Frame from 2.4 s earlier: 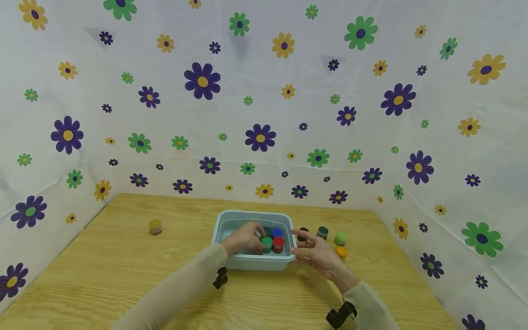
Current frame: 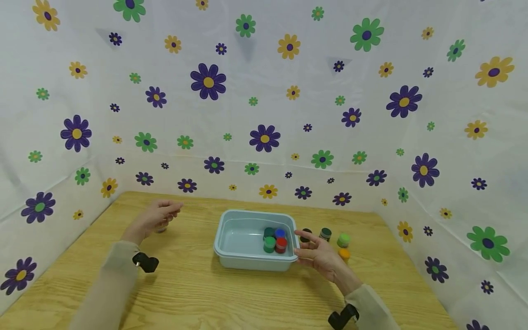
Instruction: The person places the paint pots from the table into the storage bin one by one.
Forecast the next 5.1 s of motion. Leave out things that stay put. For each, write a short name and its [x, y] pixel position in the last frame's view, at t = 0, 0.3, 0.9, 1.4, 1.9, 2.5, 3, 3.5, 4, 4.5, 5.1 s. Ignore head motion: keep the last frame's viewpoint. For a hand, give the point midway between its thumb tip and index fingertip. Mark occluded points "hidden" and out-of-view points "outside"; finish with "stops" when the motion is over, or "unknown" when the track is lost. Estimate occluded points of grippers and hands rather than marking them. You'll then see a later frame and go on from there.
yellow paint pot: [161, 228] [161, 228] [161, 225] [162, 224] [171, 221] [184, 218] [196, 208] [212, 208] [233, 211] [245, 218] [255, 227]
left hand: [185, 207] [171, 205] [168, 217] [169, 220] [177, 216] [190, 209] [201, 201] [216, 201] [238, 207] [250, 215] [261, 225]

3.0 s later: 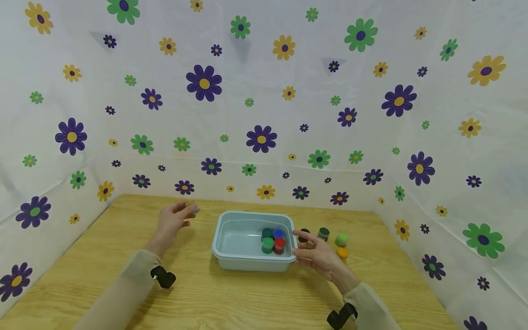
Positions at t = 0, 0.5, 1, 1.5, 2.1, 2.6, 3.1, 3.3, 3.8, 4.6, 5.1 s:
yellow paint pot: [193, 210] [209, 210] [230, 212] [243, 219] [253, 228] [253, 233] stops
left hand: [199, 202] [214, 202] [235, 208] [248, 216] [259, 226] [258, 231] [258, 231] [259, 232] [257, 225] [248, 219] [230, 224]
right hand: [293, 238] [293, 238] [293, 238] [293, 238] [294, 238] [293, 238] [293, 238] [294, 238] [294, 238] [303, 236] [317, 233]

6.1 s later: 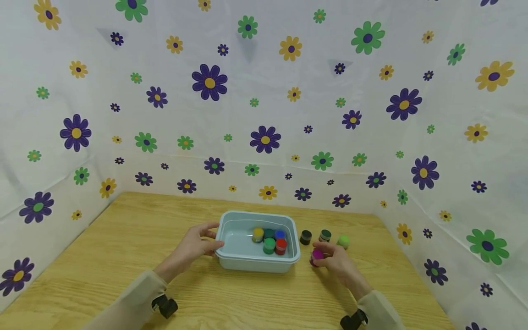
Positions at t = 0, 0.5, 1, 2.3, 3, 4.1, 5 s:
magenta paint pot: [318, 256] [313, 245] [303, 229] [262, 237] [259, 241] stops
right hand: [314, 250] [311, 238] [298, 225] [259, 233] [257, 239] [258, 238] [277, 225]

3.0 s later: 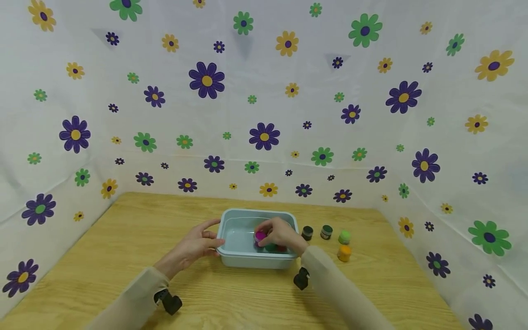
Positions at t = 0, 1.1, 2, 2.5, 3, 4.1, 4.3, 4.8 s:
right hand: [258, 236] [259, 235] [278, 222] [295, 223] [317, 230] [339, 246] [340, 249] [338, 250]

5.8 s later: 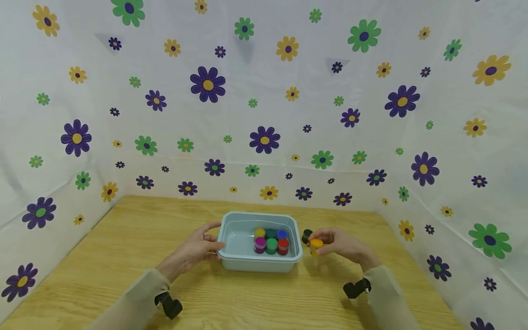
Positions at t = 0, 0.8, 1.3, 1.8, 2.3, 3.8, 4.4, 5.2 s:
orange paint pot: [316, 246] [290, 232] [267, 233] [255, 236] [251, 233] [247, 236] stops
right hand: [312, 244] [287, 229] [265, 231] [254, 233] [251, 231] [248, 233] [253, 230] [272, 219]

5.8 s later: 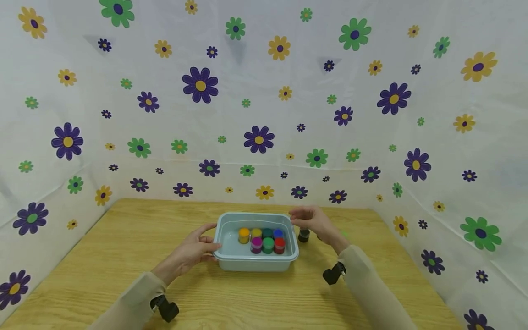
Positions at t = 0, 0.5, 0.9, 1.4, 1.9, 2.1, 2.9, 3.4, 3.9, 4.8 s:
black paint pot: [304, 235] [304, 235] [303, 235] [303, 237] [303, 234] [302, 230] [303, 215] [291, 219] [275, 224] [253, 235]
right hand: [292, 215] [299, 222] [299, 228] [298, 234] [298, 232] [298, 228] [300, 211] [290, 215] [273, 223] [251, 233]

